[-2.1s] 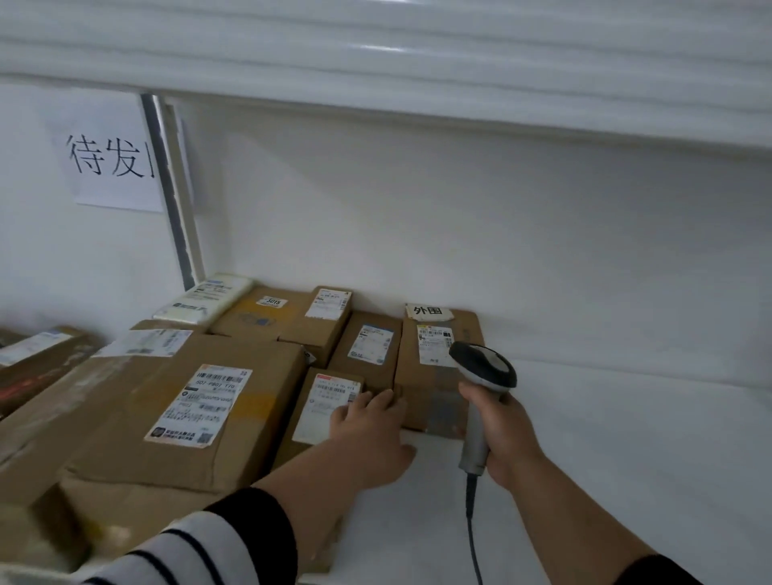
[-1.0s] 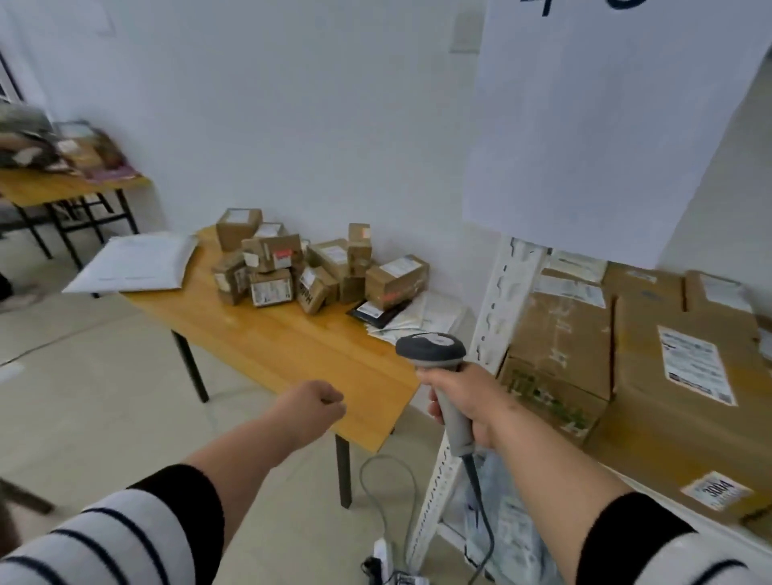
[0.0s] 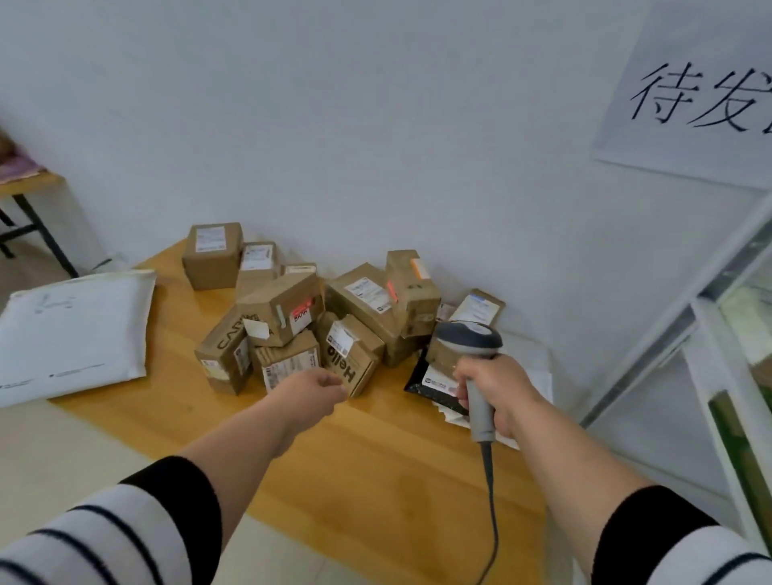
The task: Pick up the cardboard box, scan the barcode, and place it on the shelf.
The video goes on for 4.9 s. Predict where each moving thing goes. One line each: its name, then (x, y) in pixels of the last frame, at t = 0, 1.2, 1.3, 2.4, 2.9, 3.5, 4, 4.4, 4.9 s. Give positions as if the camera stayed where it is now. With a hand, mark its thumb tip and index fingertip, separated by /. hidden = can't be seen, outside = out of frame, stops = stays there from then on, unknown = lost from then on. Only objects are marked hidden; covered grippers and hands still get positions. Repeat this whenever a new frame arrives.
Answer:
gray handheld barcode scanner: (474, 362) (423, 293) (428, 292) (434, 272) (428, 266) (431, 263) (439, 262) (455, 269) (470, 278)
flat cardboard box with red and white label: (411, 291) (383, 281) (383, 282) (368, 266) (365, 261) (368, 262) (372, 262) (377, 261) (387, 252)
left hand: (345, 388)/(342, 380) (395, 295)/(368, 301) (389, 299)/(367, 303) (343, 245)/(337, 251) (337, 238)/(330, 244) (340, 241)/(330, 245) (345, 240)/(334, 243) (353, 240)/(341, 245) (361, 232)/(349, 239)
right hand: (456, 379)/(456, 374) (406, 296)/(404, 293) (412, 297)/(411, 294) (413, 274)/(415, 281) (408, 271)/(411, 278) (411, 266)/(415, 277) (419, 266)/(420, 274) (435, 272)/(435, 277) (452, 287)/(455, 287)

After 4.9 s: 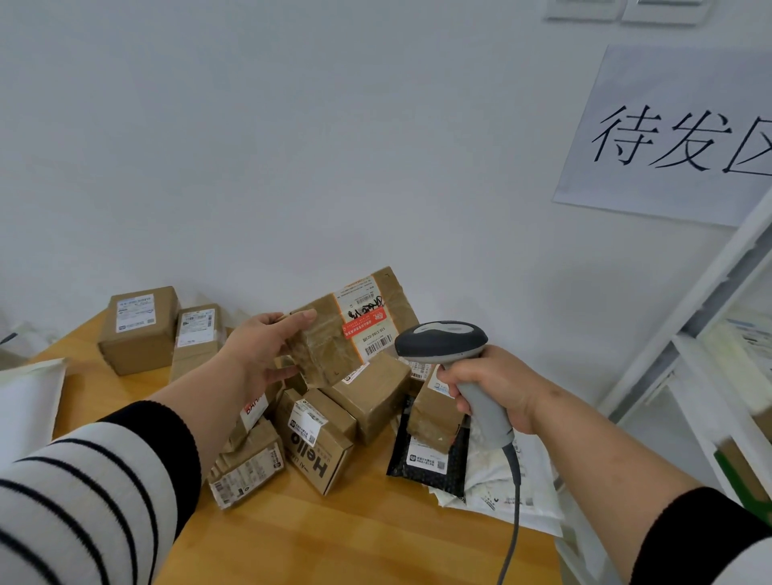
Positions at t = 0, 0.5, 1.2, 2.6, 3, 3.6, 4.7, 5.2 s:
gray handheld barcode scanner: (457, 365) (471, 370) (502, 400) hidden hidden outside hidden outside
flat cardboard box with red and white label: (351, 328) (367, 332) (372, 393) hidden hidden outside hidden hidden
left hand: (318, 317)/(303, 321) (328, 321)/(314, 324) (325, 354)/(314, 361) unknown
right hand: (437, 379)/(441, 378) (453, 382)/(461, 385) (477, 414)/(476, 411) unknown

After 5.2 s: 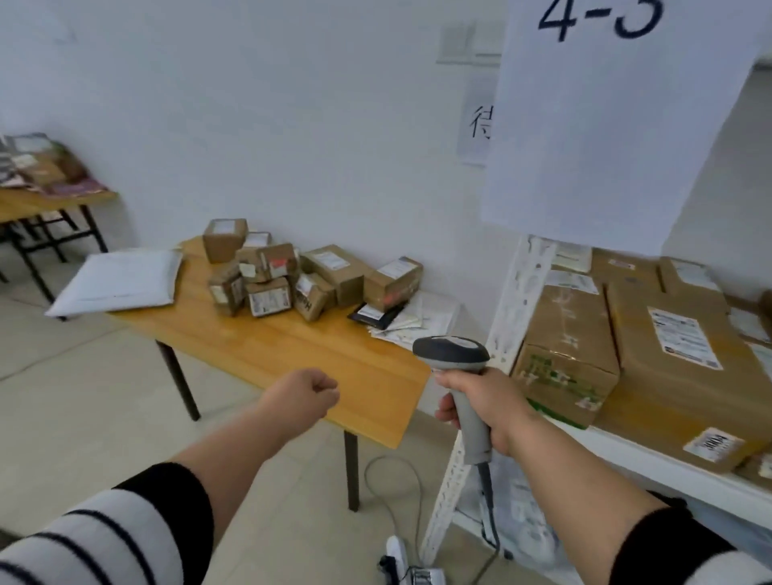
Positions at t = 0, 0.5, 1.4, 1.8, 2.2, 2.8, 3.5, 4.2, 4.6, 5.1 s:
gray handheld barcode scanner: (460, 379) (382, 299) (398, 278) (396, 279) (408, 277) (401, 264) (368, 241) (333, 235) (330, 247) (322, 257)
narrow cardboard box with blue and white label: (393, 281) (393, 281) (389, 280) (393, 283) (396, 280) (380, 263) (355, 258) (332, 254) (325, 254) (313, 247)
left hand: (338, 389)/(339, 387) (294, 308)/(290, 306) (364, 274)/(359, 271) (373, 273)/(372, 276) (377, 265)/(374, 271) (367, 256)/(361, 252) (340, 261)/(335, 243) (314, 263)/(303, 230) (305, 260)/(299, 230) (291, 255)/(282, 224)
right hand: (433, 379)/(436, 391) (362, 295)/(366, 306) (389, 272)/(390, 278) (389, 269)/(391, 277) (399, 268)/(401, 275) (389, 257)/(390, 260) (356, 241)/(353, 251) (319, 234)/(319, 249) (315, 248)/(315, 261) (310, 259)/(307, 270)

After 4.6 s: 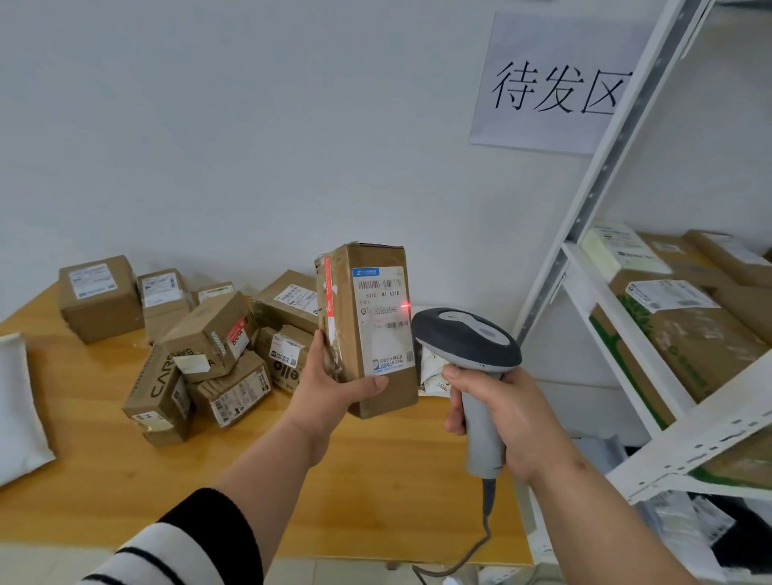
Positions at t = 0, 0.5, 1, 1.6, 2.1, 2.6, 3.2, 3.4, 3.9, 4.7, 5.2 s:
gray handheld barcode scanner: (472, 367) (463, 388) (467, 397) (502, 415) (590, 449) outside outside outside outside outside outside
narrow cardboard box with blue and white label: (368, 329) (356, 328) (356, 332) (371, 343) (443, 377) (552, 486) outside outside outside outside outside
left hand: (393, 380)/(342, 316) (380, 387)/(324, 323) (382, 395)/(322, 327) (402, 415)/(347, 346) (530, 476)/(435, 400) outside/(593, 545) outside outside outside outside outside
right hand: (436, 370)/(450, 399) (432, 393)/(445, 423) (435, 402)/(447, 433) (465, 420)/(475, 439) (556, 464)/(553, 441) outside outside outside outside outside outside

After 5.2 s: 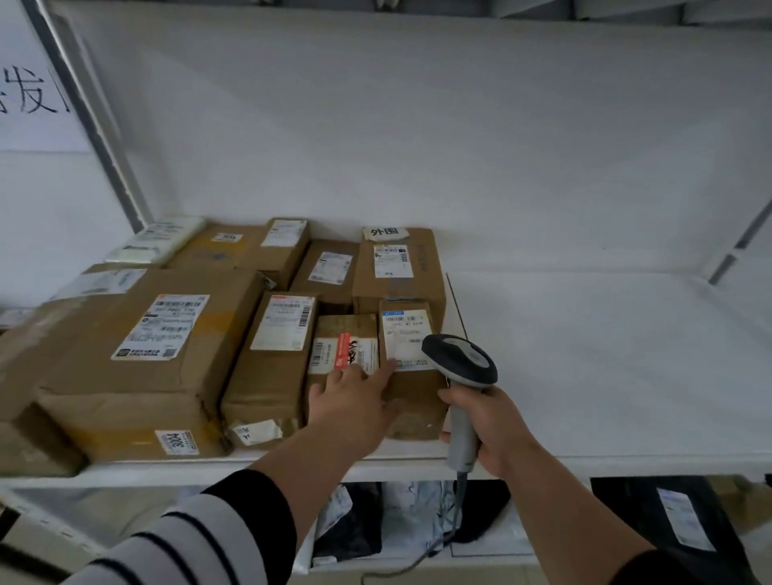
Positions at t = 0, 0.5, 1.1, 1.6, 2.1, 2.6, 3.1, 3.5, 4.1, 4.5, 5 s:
gray handheld barcode scanner: (461, 384) (368, 425) outside outside outside outside outside outside outside outside outside
narrow cardboard box with blue and white label: (411, 365) (423, 341) (423, 341) hidden hidden hidden hidden hidden hidden hidden hidden
left hand: (402, 394)/(391, 350) (300, 457)/(302, 416) outside outside outside outside outside outside outside outside outside
right hand: (436, 395)/(440, 384) (335, 434)/(339, 435) outside outside outside outside outside outside outside outside outside

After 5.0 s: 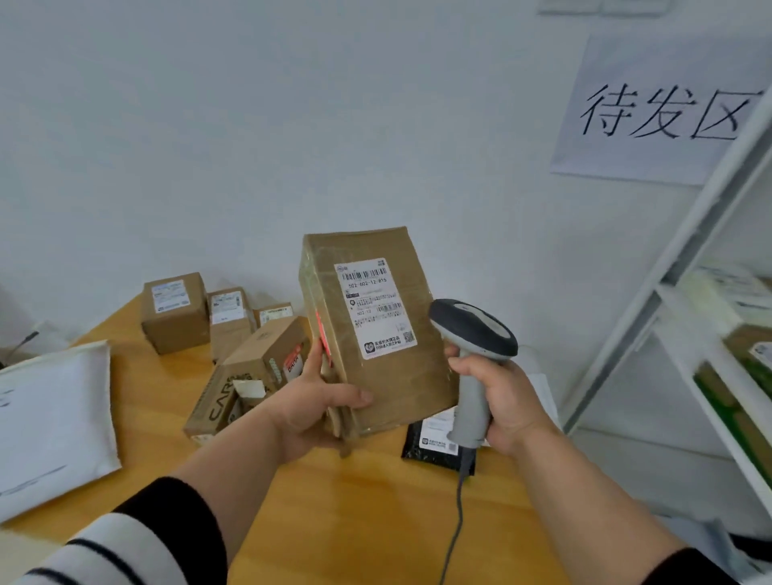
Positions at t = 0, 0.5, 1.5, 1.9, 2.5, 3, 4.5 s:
gray handheld barcode scanner: (473, 356) (565, 387) (712, 464) (712, 474) (712, 472) (686, 458) hidden
large taped cardboard box with white label: (376, 330) (400, 344) (444, 365) (441, 360) (450, 364) (471, 378) hidden
left hand: (374, 412)/(335, 330) (436, 466)/(349, 347) (509, 514)/(402, 384) (506, 508)/(401, 381) (513, 513)/(409, 382) (534, 534)/(433, 399) unknown
right hand: (445, 364)/(443, 357) (529, 410)/(530, 413) (677, 491)/(662, 485) (690, 505)/(663, 497) (689, 504)/(662, 493) (659, 479)/(641, 464) unknown

